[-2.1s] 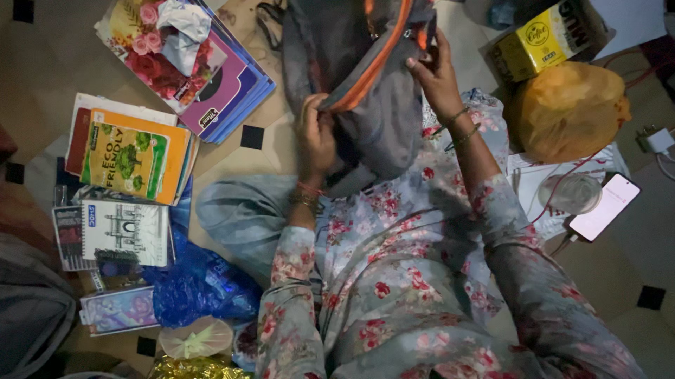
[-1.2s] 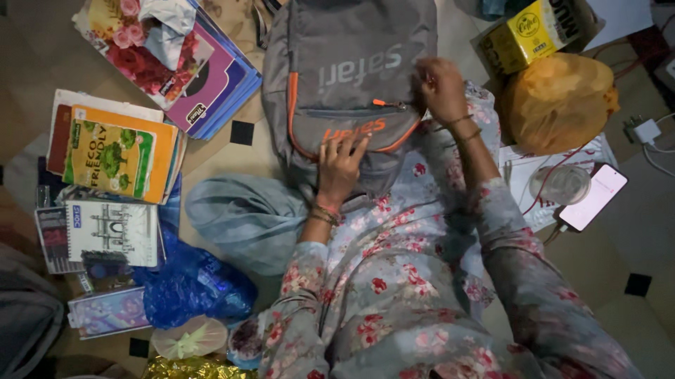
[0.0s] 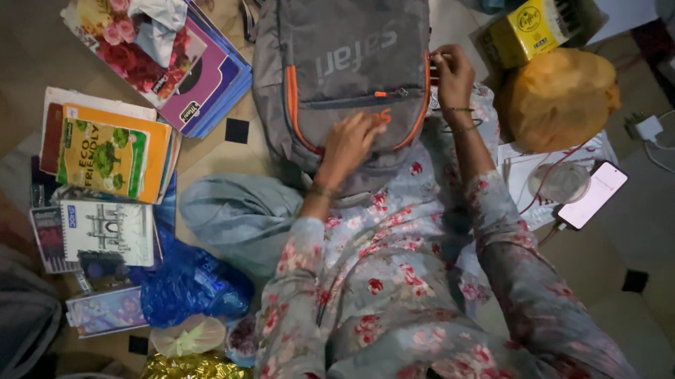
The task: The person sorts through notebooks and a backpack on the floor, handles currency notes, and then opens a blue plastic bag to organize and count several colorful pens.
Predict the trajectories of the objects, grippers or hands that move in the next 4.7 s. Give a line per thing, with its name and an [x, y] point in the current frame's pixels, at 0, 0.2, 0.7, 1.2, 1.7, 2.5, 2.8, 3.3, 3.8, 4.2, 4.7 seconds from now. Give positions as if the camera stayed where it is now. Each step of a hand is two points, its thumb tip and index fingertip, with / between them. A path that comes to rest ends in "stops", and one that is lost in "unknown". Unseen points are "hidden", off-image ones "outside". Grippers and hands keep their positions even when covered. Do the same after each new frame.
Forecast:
grey Safari backpack with orange trim: [346, 84] [343, 82] [343, 83] [347, 78] [349, 75] [337, 77] [326, 81] [330, 73] [339, 72] [344, 74] [355, 68]
left hand: [383, 130]/[378, 119] [392, 105]/[386, 91] [377, 105]/[373, 99] [296, 101]/[294, 99] [303, 113]/[292, 99] [410, 33]/[403, 40] [395, 48]/[390, 56] [351, 112]/[334, 85] [353, 104]/[339, 89] [324, 45]/[324, 36] [337, 11]/[334, 4]
right hand: [438, 56]/[436, 54] [437, 58]/[437, 58] [434, 62]/[444, 61] [444, 51]/[450, 53] [446, 43]/[455, 44] [418, 61]/[423, 59] [400, 85]/[414, 49] [382, 79]/[384, 59] [392, 29]/[387, 27] [389, 34]/[391, 31] [405, 22]/[403, 4]

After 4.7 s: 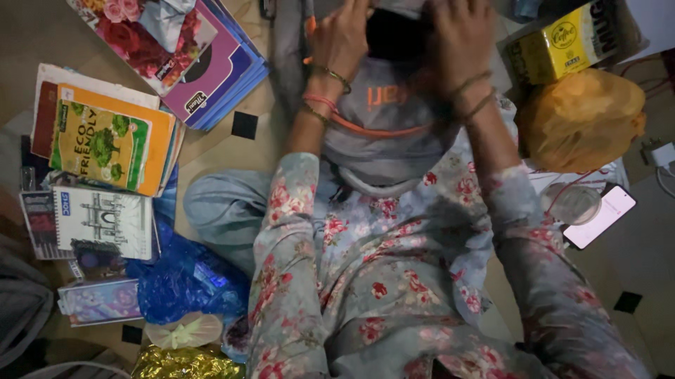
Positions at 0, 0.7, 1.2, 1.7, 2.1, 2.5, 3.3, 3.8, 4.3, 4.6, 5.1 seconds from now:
grey Safari backpack with orange trim: [380, 72] [396, 71] [369, 93] [369, 90] [367, 90] [367, 91] [361, 92] stops
left hand: [366, 12]/[365, 5] [405, 97]/[430, 73] [384, 75]/[385, 69] [367, 66]/[368, 61] [366, 70]/[366, 66] [367, 70]/[367, 64] [365, 131]/[362, 124] [364, 132]/[361, 125] [363, 131]/[360, 125] [363, 132]/[360, 126] [358, 133]/[353, 118]
right hand: [436, 29]/[436, 11] [380, 68]/[379, 56] [381, 81]/[379, 75] [400, 100]/[395, 96] [421, 96]/[408, 88] [418, 99]/[409, 89] [384, 126]/[378, 121] [379, 122]/[381, 119] [377, 121]/[379, 122] [380, 120]/[380, 121] [374, 124]/[377, 125]

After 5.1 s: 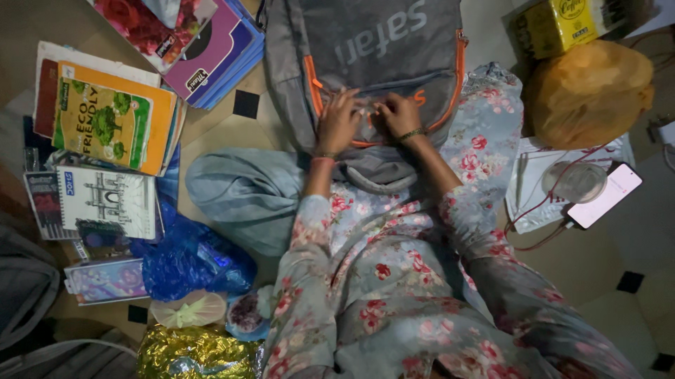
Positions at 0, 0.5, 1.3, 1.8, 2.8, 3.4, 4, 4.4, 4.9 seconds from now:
grey Safari backpack with orange trim: [364, 74] [369, 74] [377, 78] [381, 68] [279, 208] stops
left hand: [361, 113]/[357, 97] [323, 117]/[288, 106] [314, 105]/[305, 95] [339, 110]/[313, 92] [329, 176]/[300, 164] [358, 182]/[344, 173] [315, 192]/[315, 183] [310, 170]/[306, 163] [185, 238]/[173, 248]
right hand: [378, 104]/[381, 105] [448, 65]/[459, 64] [459, 39]/[463, 58] [412, 84]/[415, 89] [317, 128]/[310, 123] [301, 124]/[296, 121] [285, 175]/[279, 167] [294, 156]/[291, 156] [292, 154]/[289, 148]

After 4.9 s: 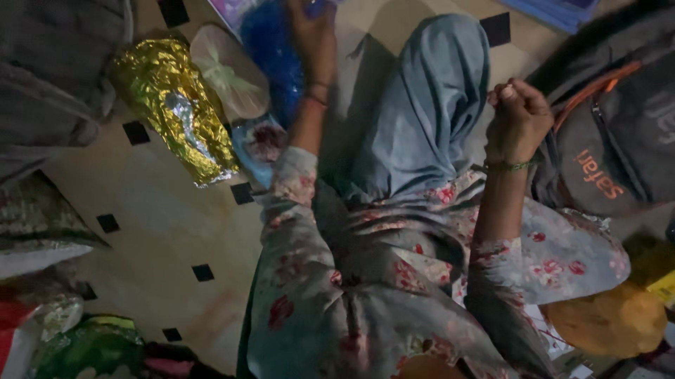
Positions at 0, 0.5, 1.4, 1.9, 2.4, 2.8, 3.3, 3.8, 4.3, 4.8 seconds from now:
purple printed pencil case box: [230, 11] [231, 3] [392, 23] [513, 38] [512, 46] [504, 50] [495, 60] outside outside [193, 19]
right hand: [507, 88]/[514, 81] [463, 89]/[466, 86] [486, 91]/[492, 89] [532, 116]/[535, 114] [539, 114]/[542, 116] [503, 113]/[511, 112] [553, 131]/[553, 130] [536, 141]/[542, 138] [560, 165]/[563, 165] [565, 187]/[569, 188]

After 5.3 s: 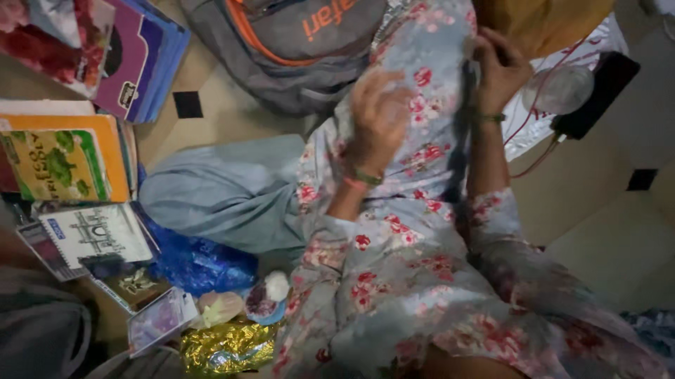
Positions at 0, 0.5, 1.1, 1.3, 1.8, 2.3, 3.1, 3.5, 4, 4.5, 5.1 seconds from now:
blue plastic bag: [202, 263] [202, 263] [202, 263] [202, 263] [202, 263] [202, 263] [202, 263] [202, 263] [191, 259] [222, 106] [246, 83]
left hand: [396, 110]/[401, 95] [462, 122]/[471, 116] [400, 110]/[405, 100] [326, 107]/[325, 94] [269, 104]/[252, 91] [272, 115]/[257, 81] [208, 164]/[186, 155] [212, 253]/[183, 268] [202, 245]/[181, 250] [210, 122]/[204, 114] [313, 127]/[314, 114]
right hand: [480, 44]/[485, 39] [508, 91]/[507, 90] [499, 83]/[498, 82] [431, 60]/[431, 57] [310, 89]/[296, 64] [269, 81]/[257, 68] [278, 108]/[267, 85] [293, 110]/[278, 91] [294, 108]/[284, 91] [291, 98]/[282, 84] [283, 87]/[260, 51]

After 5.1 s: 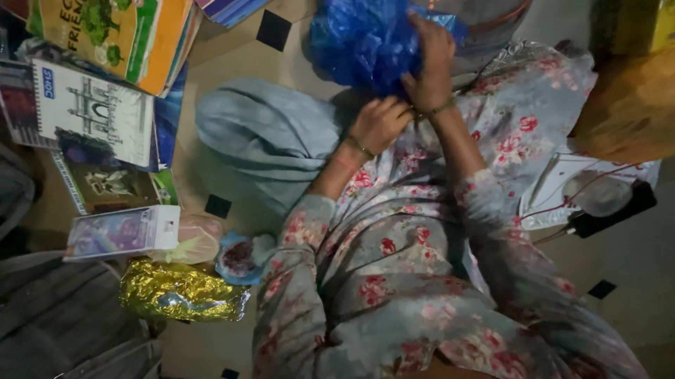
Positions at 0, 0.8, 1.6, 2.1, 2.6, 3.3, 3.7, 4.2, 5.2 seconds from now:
blue plastic bag: [371, 42] [398, 61] [392, 56] [397, 45] [396, 33] [401, 36] [387, 36] [382, 42] [395, 47]
left hand: [402, 120]/[410, 109] [333, 100]/[319, 81] [320, 49]/[315, 21] [340, 55]/[331, 39] [352, 41]/outside [376, 28]/outside [355, 23]/outside [321, 22]/outside [357, 29]/outside
right hand: [408, 69]/[418, 24] [498, 81]/[489, 75] [397, 101]/[411, 68] [426, 61]/outside [413, 44]/[426, 8] [409, 60]/outside [398, 48]/[402, 9] [405, 35]/[415, 1] [428, 53]/[422, 30]

